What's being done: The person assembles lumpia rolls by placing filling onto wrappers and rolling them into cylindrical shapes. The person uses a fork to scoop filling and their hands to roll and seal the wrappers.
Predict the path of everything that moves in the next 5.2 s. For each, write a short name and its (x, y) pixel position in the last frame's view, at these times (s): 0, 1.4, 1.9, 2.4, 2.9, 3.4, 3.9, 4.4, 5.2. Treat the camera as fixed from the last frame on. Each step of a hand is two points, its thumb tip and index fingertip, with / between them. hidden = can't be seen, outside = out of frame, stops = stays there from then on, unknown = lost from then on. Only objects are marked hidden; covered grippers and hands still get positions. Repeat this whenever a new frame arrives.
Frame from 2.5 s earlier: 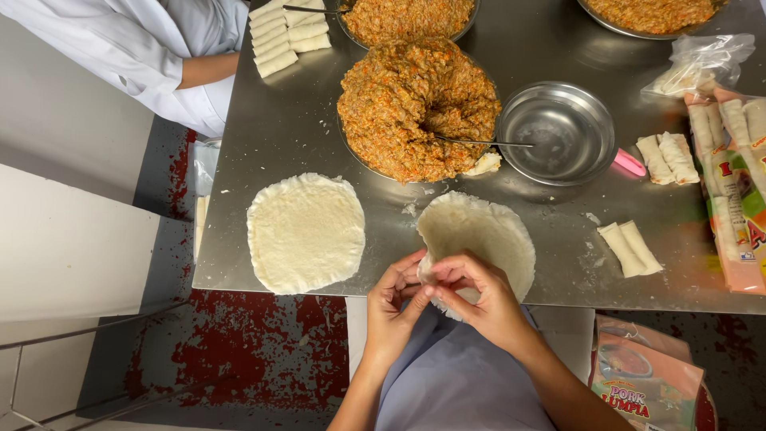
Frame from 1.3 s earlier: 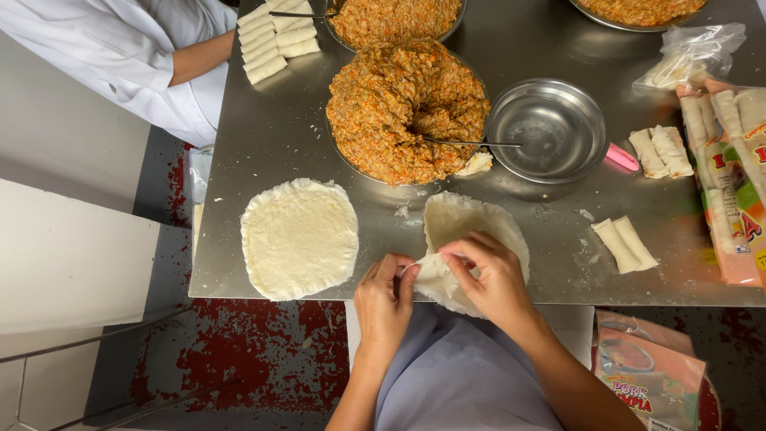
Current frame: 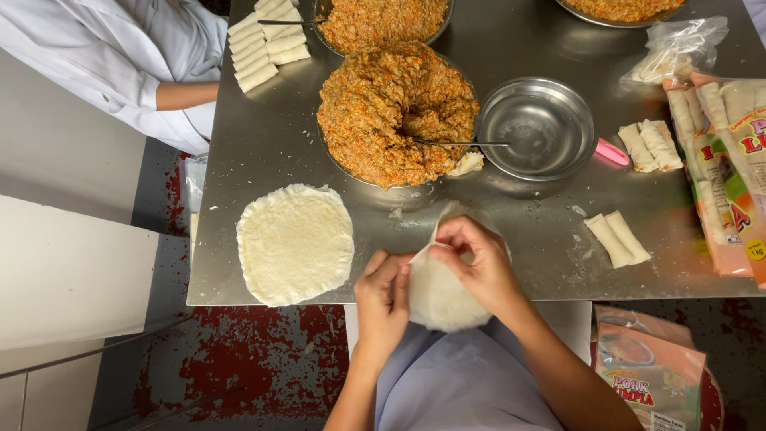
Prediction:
thin translucent lumpia wrapper: (457, 266) (466, 265) (477, 258) (476, 262) (482, 247) (552, 228) (555, 294) (531, 250) (531, 250)
thin round lumpia wrapper: hidden (424, 270) (432, 264) (436, 275) (431, 267) (430, 256) (422, 255) (412, 254) (401, 257)
left hand: (405, 263)/(417, 257) (419, 260)/(416, 255) (430, 257)/(410, 241) (441, 245)/(432, 238) (405, 236)/(399, 237) (387, 228)/(382, 232) (387, 252)/(367, 229) (377, 318)/(382, 313) (376, 315)/(347, 277)
right hand: (435, 247)/(443, 235) (463, 233)/(463, 227) (472, 229)/(476, 232) (461, 246)/(474, 220) (491, 211)/(495, 210) (599, 192)/(602, 199) (592, 247)/(583, 235) (471, 306)/(466, 287) (397, 308)/(394, 300)

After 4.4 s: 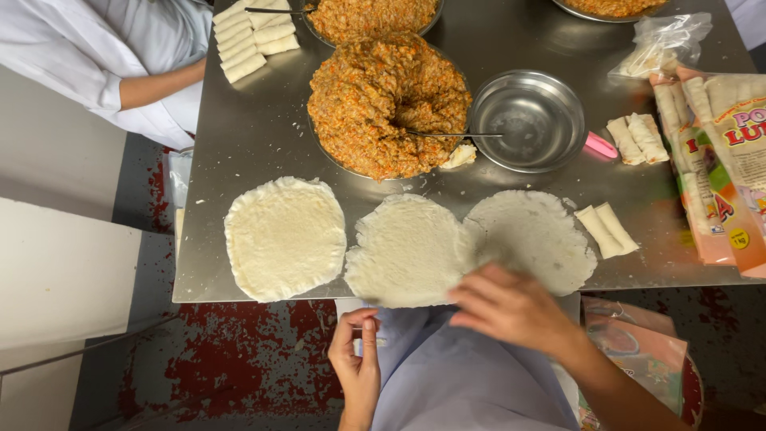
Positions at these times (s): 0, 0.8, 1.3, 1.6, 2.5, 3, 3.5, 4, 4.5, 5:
thin round lumpia wrapper: (407, 250) (396, 253) (392, 265) (415, 260) stops
left hand: (371, 315)/(375, 310) (371, 311)/(342, 273) (405, 313)/(342, 279) (395, 304)/(356, 267) (388, 321)/(361, 290) (393, 325)/(372, 293) (393, 321)/(375, 294) (395, 321)/(377, 296) (371, 304)/(357, 284) (388, 305)/(367, 286)
right hand: (466, 303)/(461, 283) (392, 304)/(389, 296) (411, 242)/(416, 230) (455, 247)/(451, 223) (411, 303)/(404, 293) (403, 324)/(396, 308) (404, 325)/(401, 307) (401, 321)/(403, 312) (402, 320)/(401, 314) (394, 312)/(400, 300)

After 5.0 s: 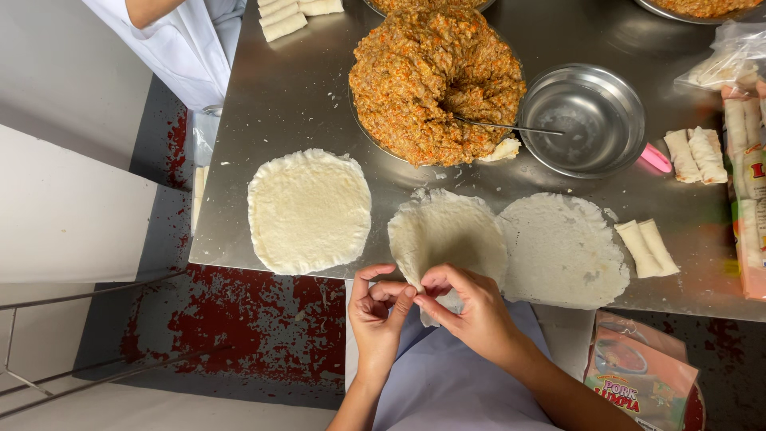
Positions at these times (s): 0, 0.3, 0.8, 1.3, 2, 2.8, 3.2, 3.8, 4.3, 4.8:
thin round lumpia wrapper: (446, 244) (447, 245) (450, 245) (463, 252) (469, 254) (464, 256) (449, 270) (465, 239) (431, 259) (430, 266)
left hand: (412, 290)/(393, 267) (410, 285)/(384, 258) (412, 273)/(391, 241) (426, 265)/(404, 236) (440, 273)/(415, 242) (429, 264)/(411, 238) (417, 249)/(399, 223) (409, 276)/(425, 232) (409, 269)/(384, 226) (397, 265)/(395, 252)
right hand: (419, 298)/(427, 286) (422, 293)/(425, 288) (421, 288)/(422, 274) (432, 266)/(439, 254) (445, 265)/(444, 256) (444, 263)/(446, 262) (456, 259)/(452, 260) (464, 264)/(469, 251) (423, 266)/(415, 245) (434, 264)/(423, 246)

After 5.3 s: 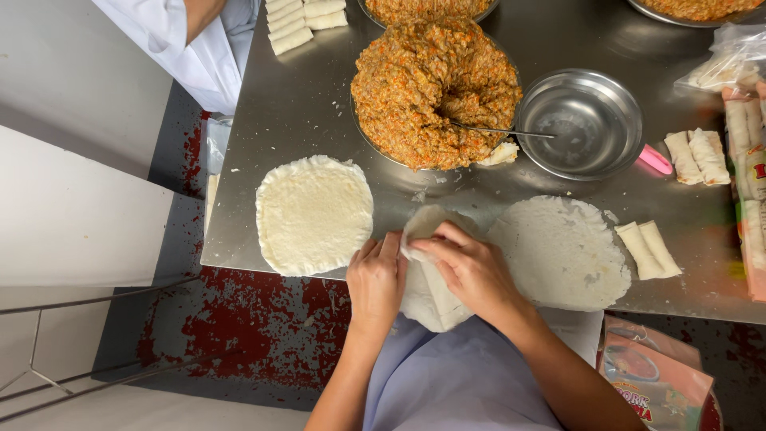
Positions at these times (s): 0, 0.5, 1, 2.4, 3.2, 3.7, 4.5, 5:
thick stack of lumpia wrappers: (314, 215) (314, 215) (314, 215) (314, 215) (314, 215) (314, 215) (314, 215) (289, 213)
thin round lumpia wrapper: (443, 266) (447, 267) (446, 269) (461, 248) (597, 217) (738, 296) (548, 252) (548, 252)
thin round lumpia wrapper: (421, 278) (420, 276) (414, 271) (410, 253) (364, 235) (578, 278) hidden hidden
left hand: (401, 245)/(396, 233) (393, 251)/(395, 235) (403, 222)/(399, 222) (385, 216)/(388, 221) (319, 211)/(339, 221) (552, 238)/(561, 218) (384, 247)/(379, 233) (255, 226)/(244, 223)
right hand: (436, 253)/(419, 238) (437, 230)/(430, 218) (437, 225)/(442, 222) (461, 210)/(471, 205) (642, 192)/(641, 190) outside (538, 238)/(533, 217) (456, 277)/(445, 260)

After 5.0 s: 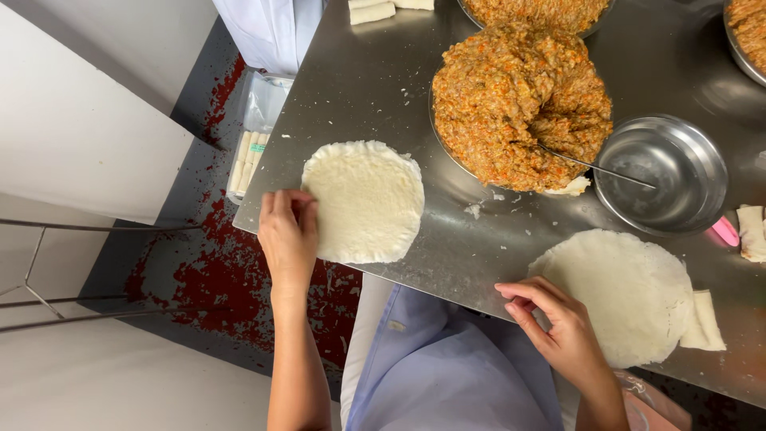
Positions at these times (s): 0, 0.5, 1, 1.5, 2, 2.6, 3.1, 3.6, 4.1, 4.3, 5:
thick stack of lumpia wrappers: (361, 201) (358, 205) (343, 233) (350, 245) (335, 257) (346, 254) (367, 236) (358, 245) (366, 259) (369, 260) (375, 241)
left hand: (312, 203)/(301, 197) (299, 250)/(302, 238) (322, 276)/(310, 260) (332, 277)/(324, 263) (332, 277)/(320, 262) (339, 277)/(321, 252) (370, 250)/(345, 226) (364, 258)/(342, 241) (351, 279)/(332, 260) (348, 278)/(324, 259) (339, 282)/(325, 271)
right hand: (510, 307)/(504, 288) (354, 286)/(348, 257) (340, 268)/(341, 266) (346, 273)/(344, 276) (338, 284)/(343, 275) (346, 270)/(352, 269) (384, 241)/(385, 225) (359, 261)/(360, 253) (353, 269)/(361, 267) (357, 265)/(365, 263) (364, 248)/(360, 244)

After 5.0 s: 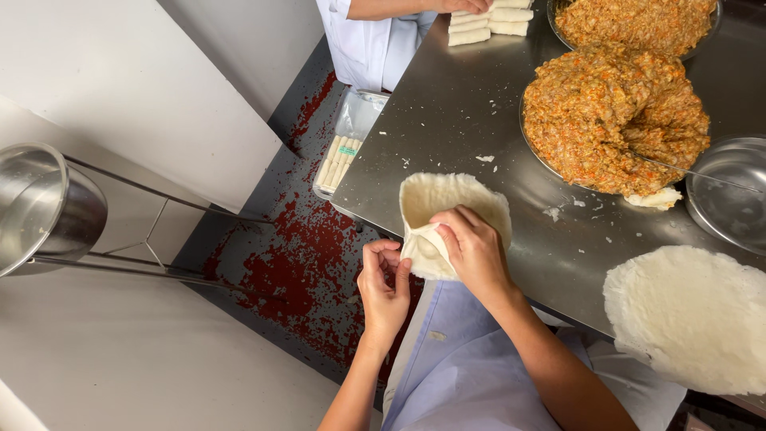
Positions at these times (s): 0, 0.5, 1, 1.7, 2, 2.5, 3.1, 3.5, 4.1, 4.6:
thick stack of lumpia wrappers: (455, 218) (446, 217) (444, 261) (444, 228) (440, 212) (430, 205) stops
thin bunch of lumpia wrappers: (452, 227) (451, 222) (475, 245) (607, 225) outside (557, 261) (556, 260) (556, 261) (552, 270) (546, 276)
left hand: (410, 257)/(398, 245) (404, 229)/(395, 213) (407, 254)/(422, 231) (401, 199)/(392, 212) (411, 177)/(395, 173) (486, 267)/(485, 235) (503, 260)/(490, 219) (494, 255)/(488, 212) (500, 271)/(502, 242) (491, 260)/(505, 250)
right hand: (439, 226)/(437, 222) (466, 215)/(457, 207) (476, 220)/(473, 209) (679, 230)/(680, 228) outside (529, 284)/(535, 257) (506, 264)/(509, 253) (519, 259)/(525, 249) (533, 259)/(528, 250) (540, 259)/(557, 244)

